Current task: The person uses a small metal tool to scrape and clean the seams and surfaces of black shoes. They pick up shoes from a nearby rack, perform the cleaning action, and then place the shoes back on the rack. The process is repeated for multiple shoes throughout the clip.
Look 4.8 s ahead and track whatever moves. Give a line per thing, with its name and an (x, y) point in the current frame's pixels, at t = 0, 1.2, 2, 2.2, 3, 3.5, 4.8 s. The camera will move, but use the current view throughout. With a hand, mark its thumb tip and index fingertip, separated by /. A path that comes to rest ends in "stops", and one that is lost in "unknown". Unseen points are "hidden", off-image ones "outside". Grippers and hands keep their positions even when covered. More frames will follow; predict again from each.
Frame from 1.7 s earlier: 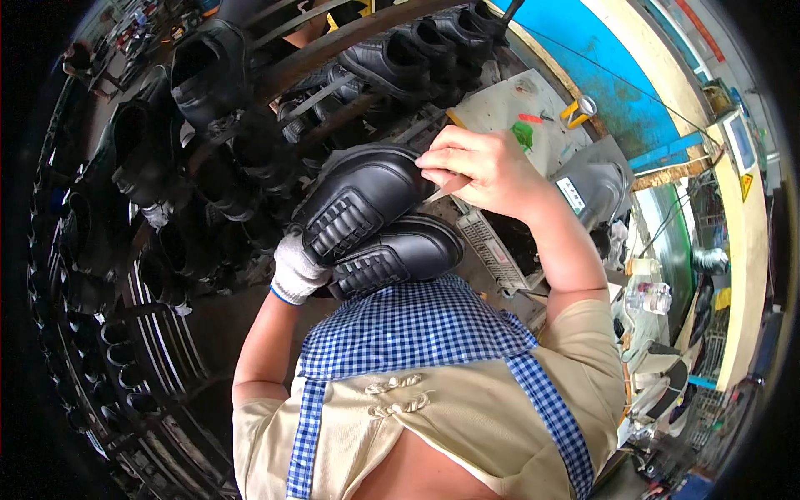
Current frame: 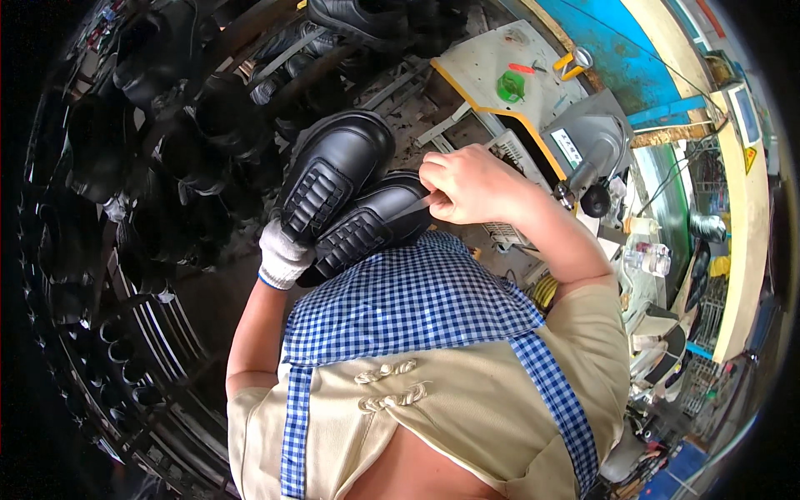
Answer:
pair of black shoes: (350, 206) (319, 69) (281, 60) stops
pair of black shoes: (375, 15) (375, 15) (375, 15) (375, 15) (380, 12) (378, 12) outside
small metal scraping tool: (416, 206) (423, 143) (400, 38) (395, 48) (387, 49) (394, 54) outside
left hand: (316, 231)/(320, 202) (303, 88)/(285, 96) (391, 23)/(378, 8) (388, 24)/(370, 26) (390, 50)/(380, 28) (386, 48)/(379, 35) (403, 6)/(377, 10)
right hand: (437, 196)/(441, 185) (394, 150)/(392, 139) (393, 50)/(401, 48) (393, 51)/(399, 48) (400, 62)/(404, 54) (387, 66)/(395, 64) (425, 4)/(441, 1)

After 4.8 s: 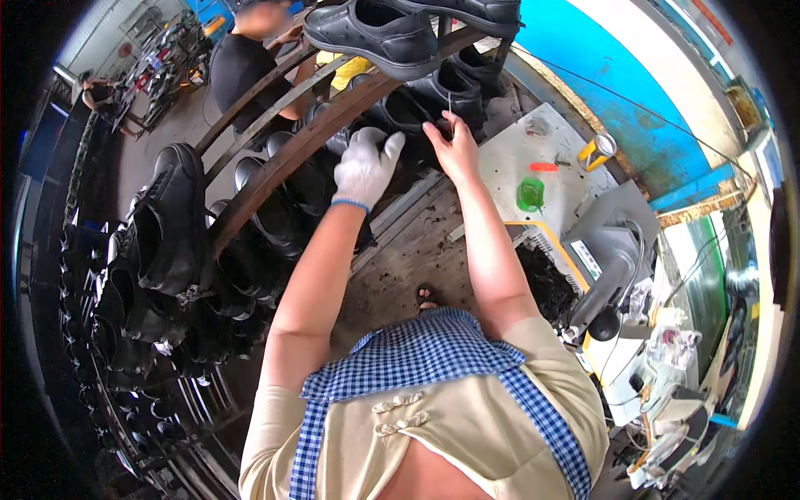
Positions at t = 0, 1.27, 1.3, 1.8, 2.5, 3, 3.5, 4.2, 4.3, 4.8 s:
pair of black shoes: (388, 115) (428, 231) (432, 236) (436, 285) (427, 270) (455, 235) (464, 229) stops
small metal scraping tool: (450, 110) (540, 225) (553, 231) (487, 257) (538, 222) (550, 222) (559, 234) (559, 224) (559, 222) (558, 215)
small pale applicator stick: hidden hidden hidden hidden (538, 204) (537, 205) (540, 213) (514, 195) (512, 193) (543, 205)
left hand: (400, 138)/(379, 139) (387, 257)/(397, 233) (392, 265)/(401, 240) (386, 295)/(412, 276) (389, 291)/(394, 282) (417, 260)/(406, 264) (424, 248)/(418, 247) (431, 245)/(423, 247) (434, 244)/(423, 245) (438, 241)/(424, 242)
right hand: (427, 125)/(446, 114) (496, 231)/(504, 208) (505, 231)/(514, 209) (499, 261)/(497, 245) (519, 214)/(521, 215) (541, 208)/(540, 210) (549, 219)/(544, 221) (519, 200)/(522, 199) (514, 199)/(515, 196) (547, 209)/(546, 212)

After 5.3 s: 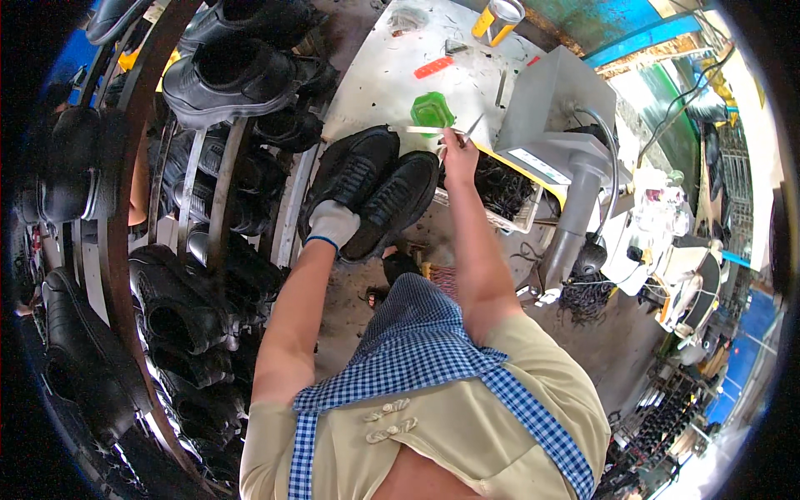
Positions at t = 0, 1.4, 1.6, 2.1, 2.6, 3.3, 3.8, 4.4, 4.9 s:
pair of black shoes: (372, 190) (351, 270) (343, 303) (345, 315) (348, 312) (347, 308) (348, 311) (351, 308) (361, 307)
small metal scraping tool: (470, 131) (379, 207) (364, 275) (348, 299) (357, 293) (351, 285) (355, 279) (356, 266) (340, 289)
small pale applicator stick: (425, 130) (445, 130) stops
left hand: (344, 221)/(341, 225) (336, 316)/(333, 296) (336, 345)/(330, 323) (342, 356)/(332, 340) (344, 356)/(336, 337) (345, 353)/(337, 332) (346, 354)/(342, 334) (350, 353)/(342, 335) (353, 351)/(348, 332)
right hand: (446, 128)/(443, 133) (399, 220)/(390, 198) (396, 293)/(373, 277) (388, 316)/(361, 300) (398, 312)/(369, 295) (393, 304)/(364, 288) (394, 297)/(367, 283) (382, 289)/(368, 271) (364, 295)/(351, 281)

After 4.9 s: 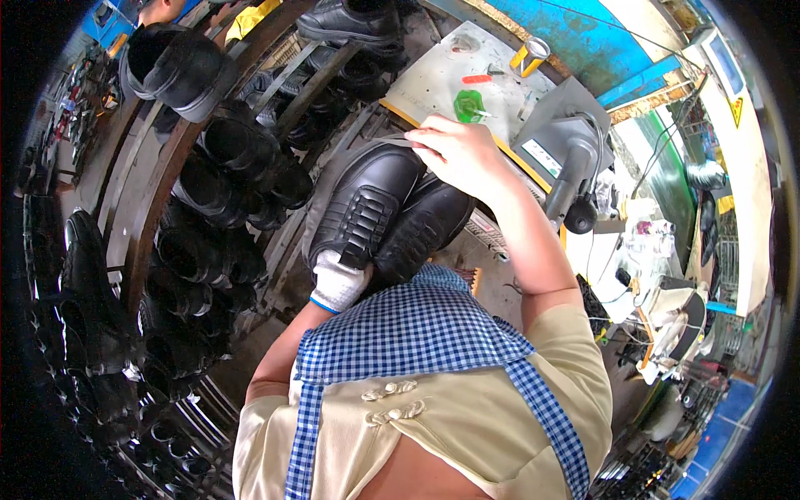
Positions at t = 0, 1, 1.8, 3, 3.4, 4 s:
pair of black shoes: (388, 215) (395, 218) (403, 225) (385, 226) (384, 225) (372, 228)
small metal scraping tool: (402, 141) (427, 139) (458, 173) (421, 172) (529, 120) (413, 177)
left hand: (364, 262)/(368, 237) (361, 256)/(372, 233) (368, 263)/(374, 243) (372, 256)/(380, 232) (356, 259)/(365, 234) (344, 258)/(356, 237)
right hand: (420, 149)/(413, 138) (429, 154)/(434, 146) (457, 180)/(459, 170) (406, 181)/(410, 182) (525, 106)/(515, 114) (439, 195)/(424, 180)

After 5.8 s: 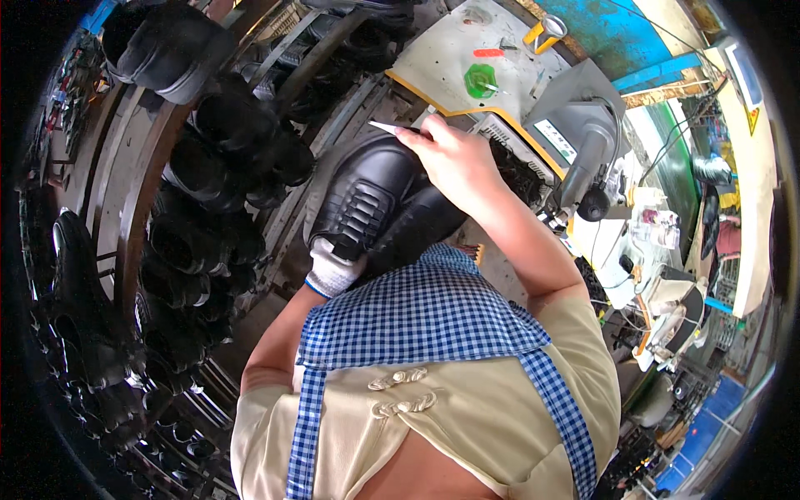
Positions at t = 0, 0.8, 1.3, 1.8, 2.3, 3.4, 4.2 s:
small metal scraping tool: (392, 130) (432, 147) (408, 127) (435, 157) (446, 149) (442, 157) (450, 125)
right hand: (425, 152)/(405, 136) (460, 173)/(444, 154) (436, 157)/(425, 140) (470, 185)/(450, 164) (473, 175)/(459, 157) (469, 182)/(456, 165) (474, 148)/(462, 133)

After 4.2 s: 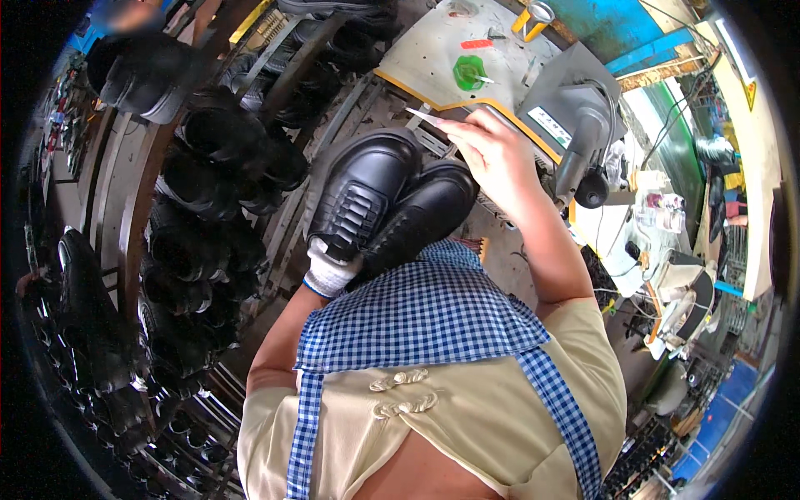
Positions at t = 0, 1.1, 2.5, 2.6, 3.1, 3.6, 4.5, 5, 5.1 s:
pair of black shoes: (388, 206) (355, 149) (371, 193) (368, 189) (338, 103) (348, 66) (285, 29) (316, 13) (316, 13)
small metal scraping tool: (428, 119) (464, 130) (462, 138) (488, 114) (440, 169) (457, 188) (452, 184) (427, 176) (431, 173)
left hand: (353, 235)/(369, 213) (371, 187)/(381, 160) (335, 231)/(339, 202) (337, 227)/(338, 197) (311, 127)/(320, 121) (315, 78)/(317, 86) (253, 34)/(242, 48) (358, 25)/outside (386, 25)/outside
right hand: (455, 141)/(441, 126) (439, 142)/(453, 121) (476, 156)/(480, 147) (488, 154)/(494, 149) (430, 181)/(427, 176) (446, 193)/(441, 187) (439, 197)/(437, 197) (427, 178)/(421, 180) (427, 178)/(421, 182)

